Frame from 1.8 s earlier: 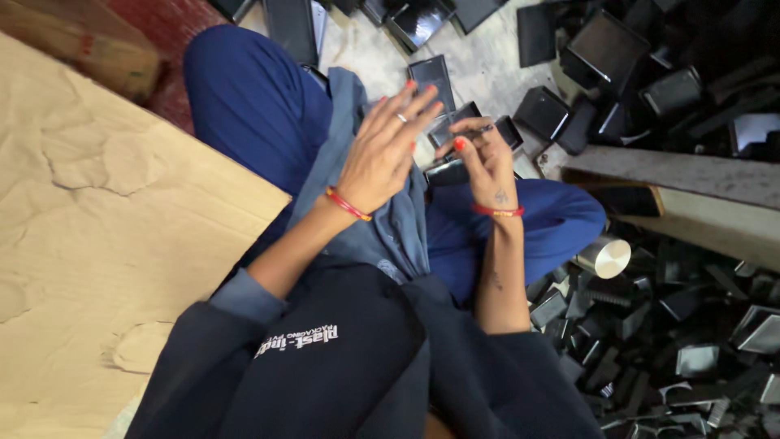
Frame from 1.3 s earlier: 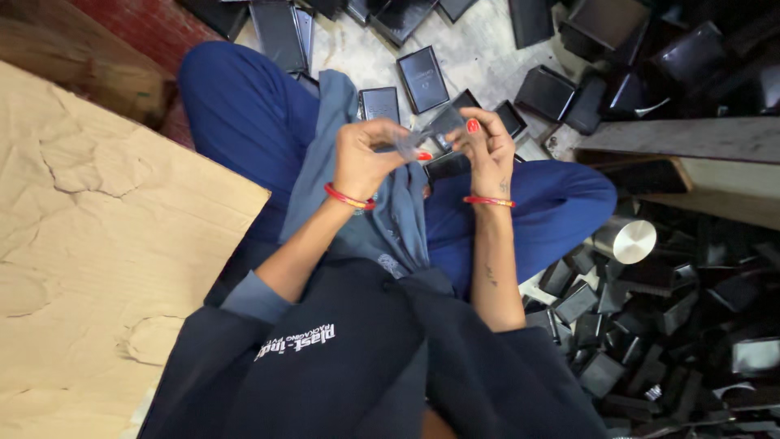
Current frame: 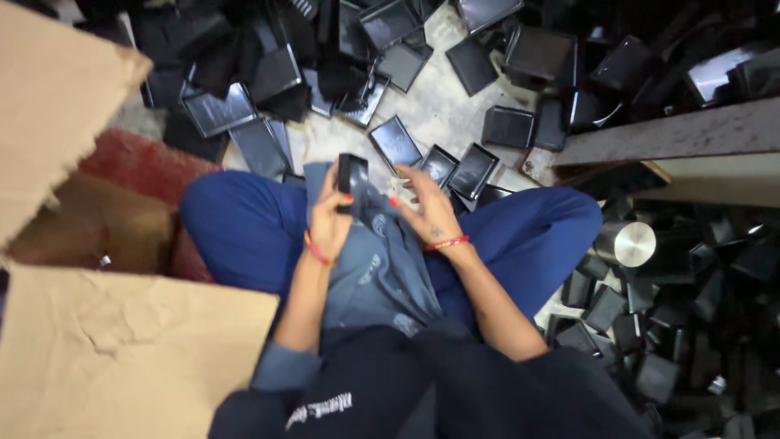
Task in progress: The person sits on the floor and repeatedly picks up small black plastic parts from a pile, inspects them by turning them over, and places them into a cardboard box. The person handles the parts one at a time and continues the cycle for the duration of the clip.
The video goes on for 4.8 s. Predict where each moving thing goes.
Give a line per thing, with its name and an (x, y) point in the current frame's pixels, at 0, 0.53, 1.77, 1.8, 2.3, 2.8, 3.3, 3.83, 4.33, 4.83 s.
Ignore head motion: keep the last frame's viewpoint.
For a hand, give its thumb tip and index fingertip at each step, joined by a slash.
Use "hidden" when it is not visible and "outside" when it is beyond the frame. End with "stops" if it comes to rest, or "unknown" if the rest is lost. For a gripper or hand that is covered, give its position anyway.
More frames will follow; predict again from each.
black plastic case half: (352, 183) (356, 189) (346, 180) (342, 186) (341, 163) (363, 192) (376, 195) (391, 217) hidden hidden
black plastic case half: hidden hidden (383, 141) (372, 158) (365, 165) (380, 191) (387, 195) (398, 215) hidden hidden
black plastic case half: hidden hidden (444, 174) (444, 174) (444, 174) (444, 174) (444, 174) (444, 174) (444, 174) (407, 146)
left hand: (352, 195)/(348, 155) (331, 178)/(350, 162) (325, 166)/(343, 152) (326, 167)/(346, 153) (335, 179)/(329, 150) (354, 178)/(352, 150) (397, 214)/(361, 160) (384, 245)/(371, 203) (64, 312)/(60, 284) (401, 220)/(355, 165)
right hand: (395, 205)/(394, 176) (426, 30)/outside (405, 165)/(403, 129) (397, 170)/(397, 133) (357, 187)/(369, 136) (392, 186)/(379, 144) (395, 192)/(377, 160) (386, 192)/(395, 189) (403, 130)/(414, 124) (422, 161)/(414, 150)

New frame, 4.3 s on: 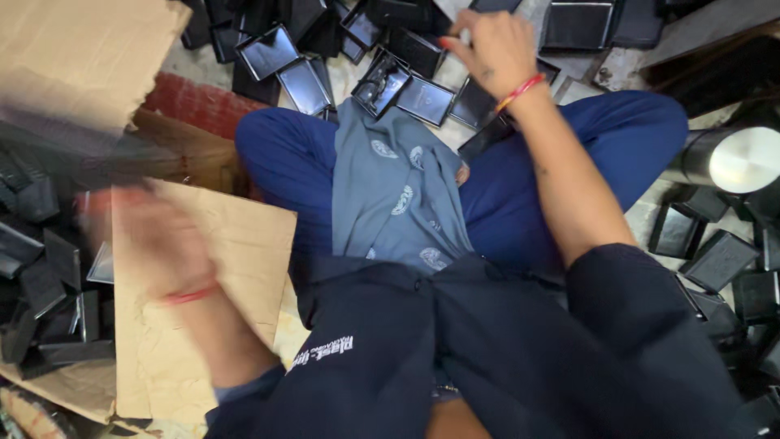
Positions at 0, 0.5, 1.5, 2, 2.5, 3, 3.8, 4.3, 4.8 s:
black plastic case half: (473, 104) (439, 65) (388, 123) (366, 121) (393, 124) (401, 126) (416, 148) (383, 131) hidden
black plastic case half: outside outside (407, 71) (381, 128) (408, 122) (412, 121) (423, 143) (386, 123) hidden
black plastic case half: (532, 88) (532, 88) (532, 88) (532, 88) (532, 88) (532, 88) (532, 88) (532, 88) (471, 108)
left hand: (163, 219)/(161, 200) (441, 150)/(386, 92) (366, 119)/(372, 97) (368, 124)/(340, 89) (386, 124)/(375, 90) (421, 144)/(391, 100) (413, 168)/(401, 140) (379, 161)/(376, 152) (122, 197)/(96, 174)
right hand: (447, 50)/(461, 42) (472, 86)/(463, 73) (427, 86)/(428, 56) (384, 146)/(385, 124) (406, 105)/(395, 76) (402, 111)/(398, 85) (411, 112)/(422, 112) (419, 83)/(420, 101) (504, 60)/(507, 61)

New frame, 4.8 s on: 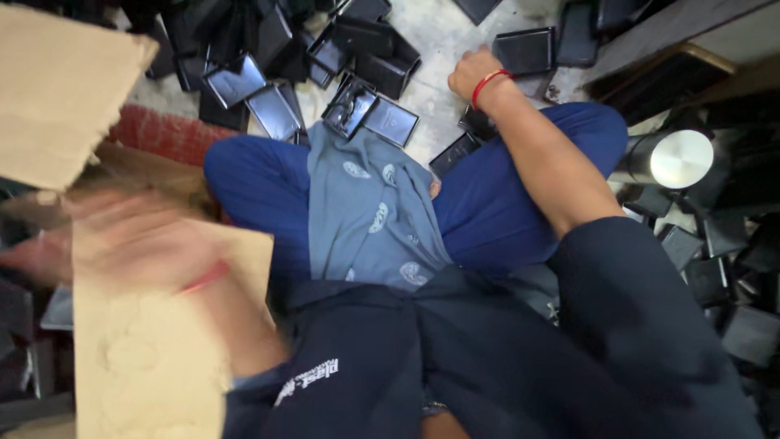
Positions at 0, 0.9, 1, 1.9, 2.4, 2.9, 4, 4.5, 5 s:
black plastic case half: (433, 126) (345, 160) (345, 156) (343, 153) (351, 152) (355, 158) hidden hidden hidden
black plastic case half: (478, 9) (452, 27) (450, 29) (374, 138) (359, 150) (361, 151) hidden hidden hidden
black plastic case half: (391, 122) (391, 122) (391, 122) (391, 122) (391, 122) (391, 122) (393, 110) (451, 70) (398, 109)
black plastic case half: (350, 106) (350, 106) (350, 106) (350, 106) (350, 106) (350, 106) (350, 106) (357, 91) (377, 107)
left hand: (82, 228)/(51, 207) (308, 154)/(350, 134) (309, 152)/(351, 131) (322, 142)/(349, 142) (342, 138)/(342, 127) (356, 142)/(355, 133) (235, 160)/(222, 141) (368, 106)/(357, 91) (364, 102)/(369, 93)

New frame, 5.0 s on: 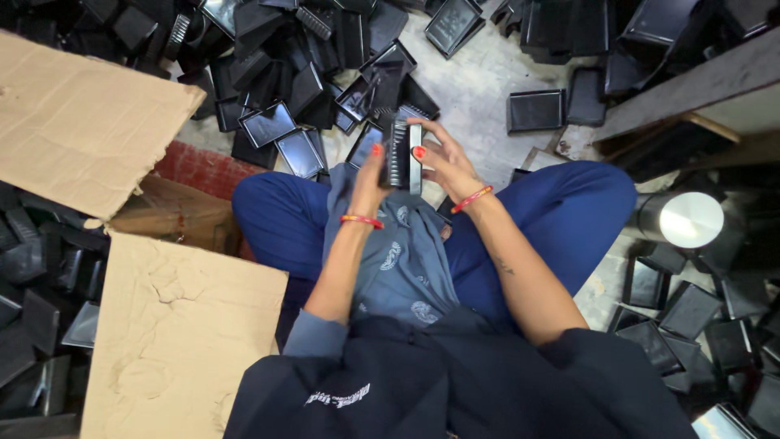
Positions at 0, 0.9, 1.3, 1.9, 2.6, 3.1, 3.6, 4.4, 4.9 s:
black plastic case half: (414, 159) (411, 158) (402, 175) hidden hidden hidden hidden hidden hidden
black plastic case half: (395, 154) (401, 160) (398, 179) hidden hidden hidden hidden hidden hidden
black plastic case half: hidden (400, 120) (400, 120) (400, 120) (362, 198) (346, 215) (373, 205) (385, 179) (406, 203)
black plastic case half: (300, 154) (300, 154) (300, 154) (300, 154) (300, 154) (294, 145) (374, 165) (396, 179) (410, 201)
left hand: (383, 150)/(388, 140) (413, 178)/(406, 151) (388, 190)/(382, 171) outside (343, 179)/(376, 169) (312, 221)/(374, 185) (345, 197)/(385, 175) (388, 186)/(396, 171) (419, 219)/(414, 205)
right hand: (417, 152)/(412, 124) (407, 155)/(413, 127) (405, 172)/(406, 147) (414, 104)/(416, 85) (390, 192)/(374, 180) (320, 170)/(299, 164) (379, 177)/(391, 162) (389, 169)/(388, 153) (393, 172)/(415, 182)

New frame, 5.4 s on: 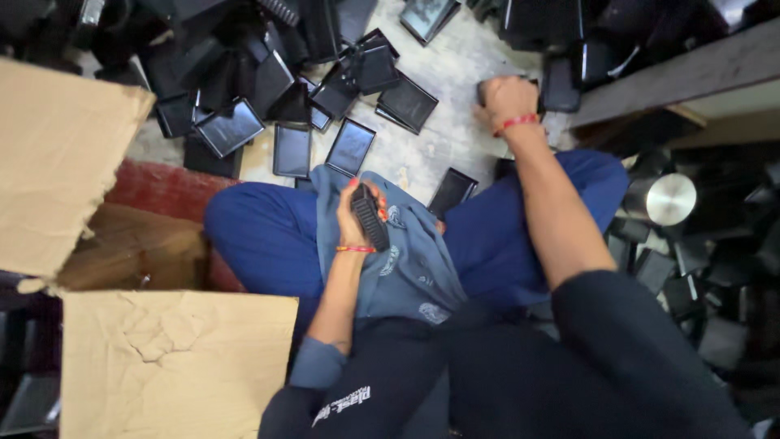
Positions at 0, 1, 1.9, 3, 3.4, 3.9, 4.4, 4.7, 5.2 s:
black plastic case half: (368, 217) (393, 226) (377, 228) (377, 233) (357, 221) hidden hidden hidden hidden
black plastic case half: (372, 216) (392, 224) (380, 230) (383, 235) (366, 223) hidden hidden hidden hidden
black plastic case half: (407, 101) (389, 176) (380, 182) (384, 190) (359, 205) (325, 210) hidden hidden hidden
black plastic case half: hidden (403, 125) (408, 184) (388, 185) (360, 199) (325, 207) hidden hidden hidden
black plastic case half: (291, 150) (291, 150) (291, 150) (291, 150) (291, 150) (291, 150) (291, 150) (288, 133) (393, 142)
left hand: (347, 177)/(377, 190) (366, 178)/(389, 174) (359, 180)/(380, 178) (353, 186)/(339, 160) (368, 198)/(330, 171) (353, 218)/(314, 193) (289, 176)/(244, 155) (303, 144)/(284, 127) (381, 176)/(379, 167)
right hand: (469, 108)/(489, 102) (477, 74)/(480, 43) (407, 164)/(405, 161) (382, 181)/(389, 143) (363, 235)/(364, 193) (367, 269)/(355, 242) (379, 247)/(371, 219) (380, 226)/(377, 200) (386, 174)/(401, 128)

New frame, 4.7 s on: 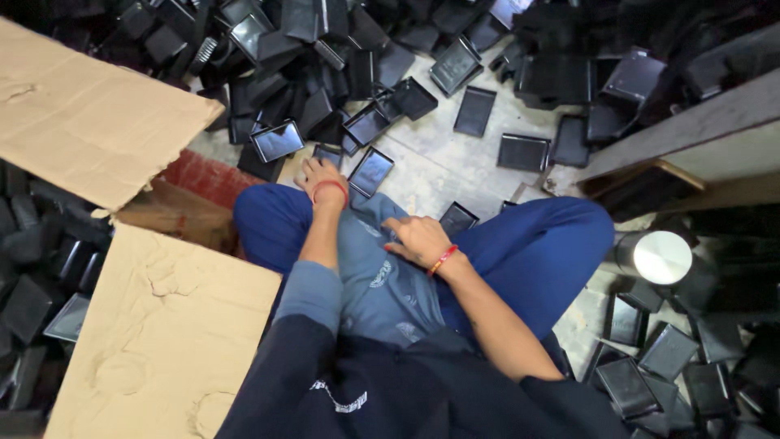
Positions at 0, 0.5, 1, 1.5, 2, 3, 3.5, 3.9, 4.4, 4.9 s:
black plastic case half: (327, 159) (403, 172) (450, 176) (413, 190) (412, 201) (410, 232) hidden hidden hidden hidden
black plastic case half: (370, 172) (370, 172) (369, 169) (390, 198) (396, 202) (404, 235) hidden hidden hidden hidden
black plastic case half: (457, 221) (457, 221) (457, 221) (457, 221) (457, 221) (457, 221) (457, 221) (442, 203) (424, 184) (410, 175)
left hand: (337, 169)/(324, 153) (391, 201)/(392, 194) (376, 187)/(353, 157) (385, 183)/(384, 158) (386, 182)/(391, 167) (407, 241)/(404, 214) (115, 280)/(89, 271) (323, 177)/(324, 161) (317, 180)/(324, 164) (395, 165)/(387, 142)
right hand: (385, 248)/(387, 225) (392, 198)/(414, 162) (469, 165)/(460, 141) (423, 177)/(410, 161) (413, 189)/(408, 167) (418, 198)/(434, 209) (448, 185)/(450, 176) (452, 179)/(453, 179) (415, 195)/(418, 176) (413, 165)/(411, 151)

